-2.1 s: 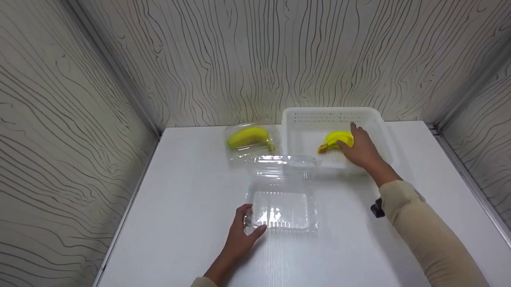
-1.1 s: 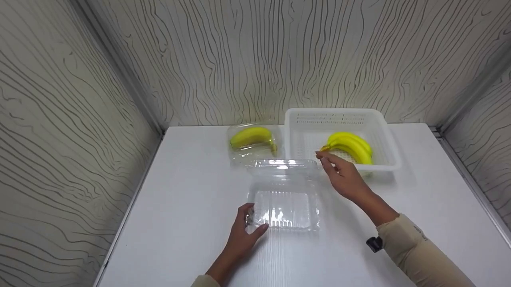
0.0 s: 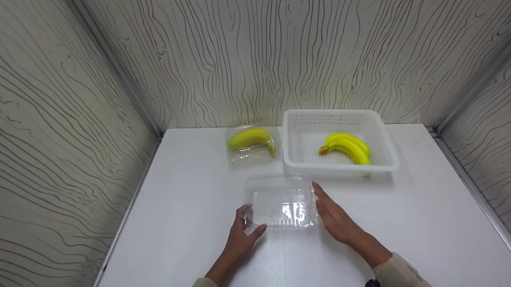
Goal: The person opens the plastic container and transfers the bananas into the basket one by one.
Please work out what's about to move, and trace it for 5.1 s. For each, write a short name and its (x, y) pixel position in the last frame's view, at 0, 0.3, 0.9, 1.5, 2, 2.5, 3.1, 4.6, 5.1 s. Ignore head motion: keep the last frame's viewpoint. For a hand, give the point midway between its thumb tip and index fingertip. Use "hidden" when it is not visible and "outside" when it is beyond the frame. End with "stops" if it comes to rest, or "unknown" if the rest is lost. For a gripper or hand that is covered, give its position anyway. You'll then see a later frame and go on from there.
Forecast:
left hand: (264, 221) (264, 220) (262, 219) (258, 221) (254, 219) (255, 216) (254, 217) stops
right hand: (321, 197) (321, 202) (320, 205) (320, 210) (320, 213) (319, 212) (317, 214) (316, 215) (314, 216)

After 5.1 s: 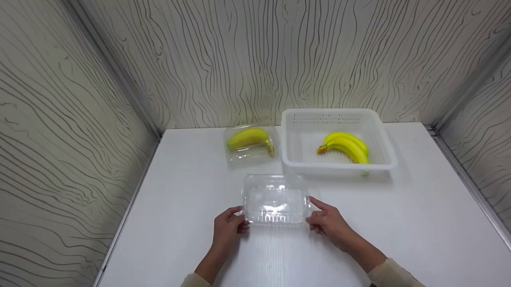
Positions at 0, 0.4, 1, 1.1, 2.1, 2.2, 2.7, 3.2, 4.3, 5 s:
clear plastic clamshell container: (275, 201) (274, 199) (275, 200) (275, 200) (273, 199) (272, 198) (253, 198) (228, 194) (197, 186) (181, 168)
left hand: (250, 219) (249, 216) (249, 216) (249, 216) (247, 201) (248, 202) (231, 204) (206, 206) (173, 201) (160, 184)
right hand: (312, 215) (311, 218) (312, 226) (312, 226) (309, 202) (306, 202) (286, 201) (261, 200) (273, 194) (282, 188)

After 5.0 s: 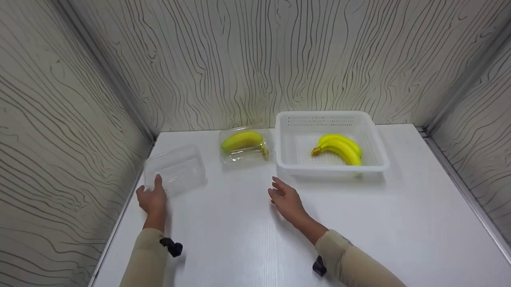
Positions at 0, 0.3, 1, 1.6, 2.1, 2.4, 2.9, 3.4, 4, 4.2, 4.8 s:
clear plastic clamshell container: (175, 171) (174, 165) (180, 159) stops
clear plastic clamshell container: (245, 147) (245, 147) (245, 147) (245, 147) (245, 146) (245, 147) (243, 155) (244, 168) (245, 167) (245, 169) (247, 179)
yellow banana: (244, 139) (244, 139) (244, 139) (244, 139) (244, 139) (244, 139) (241, 148) (242, 160) (243, 159) (243, 161) (245, 171)
left hand: (154, 188) (153, 180) (167, 182) (222, 175) (228, 169) (227, 169) (224, 174) (220, 181) (224, 178) (225, 179) (227, 190)
right hand: (277, 190) (277, 190) (277, 190) (278, 193) (278, 190) (278, 190) (278, 184) (276, 175) (276, 174) (276, 176) (280, 187)

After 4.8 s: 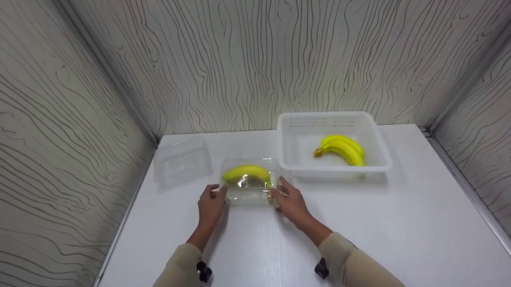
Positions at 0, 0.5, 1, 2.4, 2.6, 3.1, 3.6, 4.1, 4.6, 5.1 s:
clear plastic clamshell container: (250, 180) (257, 194) (277, 203) (285, 210) stops
yellow banana: (248, 172) (256, 186) (277, 194) (284, 200) stops
left hand: (230, 192) (237, 206) (256, 211) (266, 224) stops
right hand: (282, 189) (293, 203) (314, 215) (322, 220) (321, 220) (309, 218) (289, 219) stops

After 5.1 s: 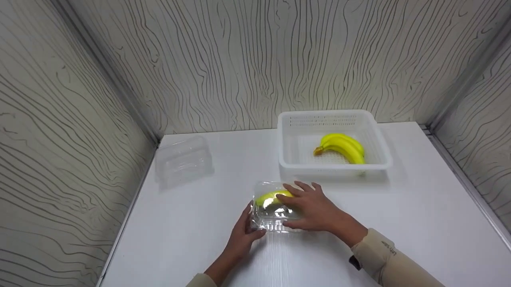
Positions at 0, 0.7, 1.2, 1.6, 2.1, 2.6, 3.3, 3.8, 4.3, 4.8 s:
right hand: (286, 217) (288, 214) (291, 216) (298, 218) (301, 218) (301, 214) (302, 210) (304, 200) (310, 180) (313, 164)

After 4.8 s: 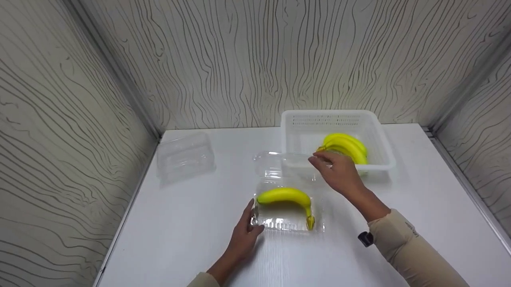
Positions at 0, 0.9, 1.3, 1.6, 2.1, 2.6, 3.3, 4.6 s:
right hand: (317, 163) (325, 153) (330, 162) (336, 171) (299, 208) (293, 207) (294, 204) (298, 197)

